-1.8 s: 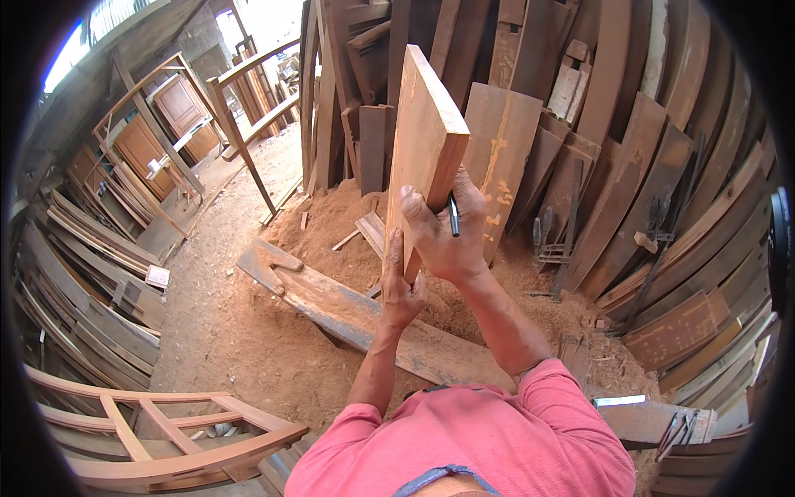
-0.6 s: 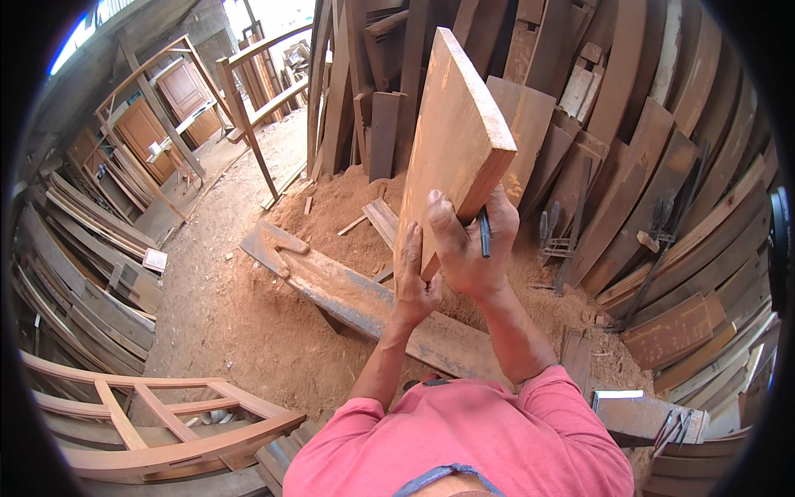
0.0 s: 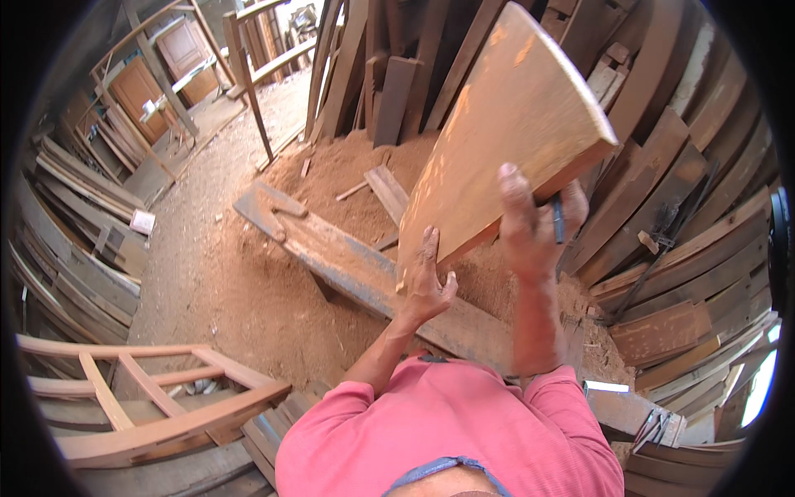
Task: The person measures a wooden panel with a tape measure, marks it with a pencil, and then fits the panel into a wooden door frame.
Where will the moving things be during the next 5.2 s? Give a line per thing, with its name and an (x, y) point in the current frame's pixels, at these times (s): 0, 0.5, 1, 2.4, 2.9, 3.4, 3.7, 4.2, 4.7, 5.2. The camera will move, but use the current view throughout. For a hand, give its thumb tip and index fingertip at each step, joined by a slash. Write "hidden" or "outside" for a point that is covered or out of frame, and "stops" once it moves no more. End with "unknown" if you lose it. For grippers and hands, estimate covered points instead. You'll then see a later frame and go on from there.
wooden panel with orange filler patches: (503, 149) (507, 171) (555, 220) (297, 213) (374, 140) (467, 132) (483, 134) (496, 137) (487, 147) (501, 159)
dark marking pen: (558, 220) (597, 240) (646, 333) (494, 258) (456, 147) hidden hidden hidden (542, 183) (535, 183)
left hand: (450, 274)/(435, 232) (408, 299)/(411, 311) (407, 276)/(424, 264) (304, 263)/(307, 269) (423, 271)/(415, 261) (481, 274)/(443, 206) (486, 268)/(452, 206) (476, 270)/(454, 205) (452, 273)/(450, 242) (460, 300)/(455, 253)
right hand: (515, 170)/(526, 158) (555, 188)/(569, 179) (618, 308)/(638, 275) (480, 250)/(475, 255) (432, 131)/(426, 123) (467, 126)/(443, 130) (485, 129)/(462, 133) (514, 128)/(485, 132) (541, 149)/(522, 148) (534, 151)/(513, 152)

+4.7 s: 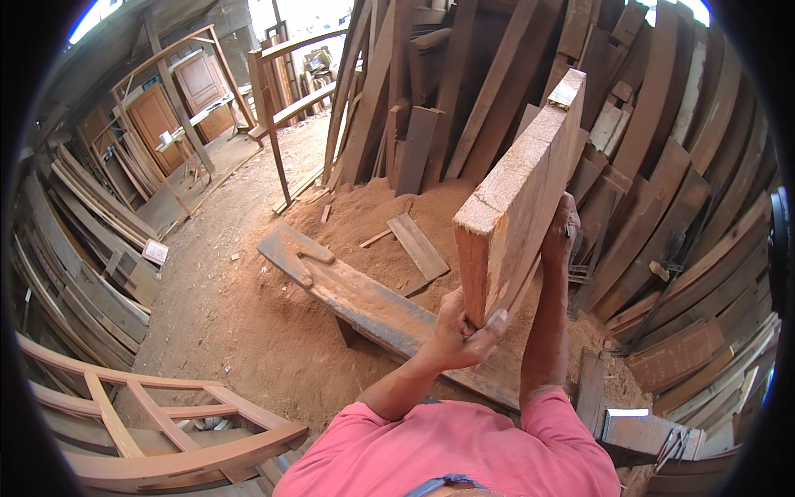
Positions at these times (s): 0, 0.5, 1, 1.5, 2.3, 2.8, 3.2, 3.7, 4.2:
wooden panel with orange filler patches: (524, 199) (535, 209) (544, 212) (437, 208) (398, 322) (422, 356) (425, 347) (438, 356) (446, 344)
dark marking pen: (568, 227) (562, 227) (567, 232) (573, 237) (482, 312) (488, 345) (512, 350) hidden hidden
left hand: (503, 314)/(500, 286) (509, 338)/(504, 297) (507, 345)/(504, 282) (400, 281)/(389, 259) (346, 330)/(355, 328) (372, 359)/(381, 363) (376, 353)/(380, 359) (373, 366)/(381, 371) (372, 348)/(381, 353)
right hand: (566, 196)/(548, 196) (560, 198)/(541, 200) (559, 197)/(540, 197) (555, 216)/(537, 216) (466, 307)/(473, 318) (477, 344)/(480, 344) (505, 346)/(510, 342) (519, 435)/(524, 436) (521, 414)/(516, 419)

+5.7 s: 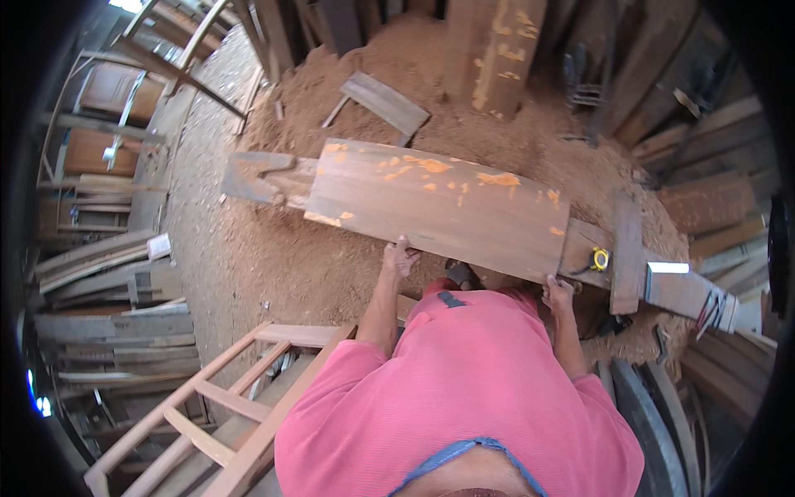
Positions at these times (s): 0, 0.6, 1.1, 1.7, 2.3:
yellow and black tape measure: (600, 258) (595, 251) (560, 243) (494, 267) (493, 245)
left hand: (402, 235)/(404, 235) (424, 247)/(422, 253) (469, 258)/(466, 265) (434, 238)/(433, 240) (416, 229)/(390, 213)
right hand: (548, 276)/(548, 283) (586, 250)/(611, 246) (572, 228)/(559, 228) (498, 271)/(495, 258) (497, 245)/(495, 236)

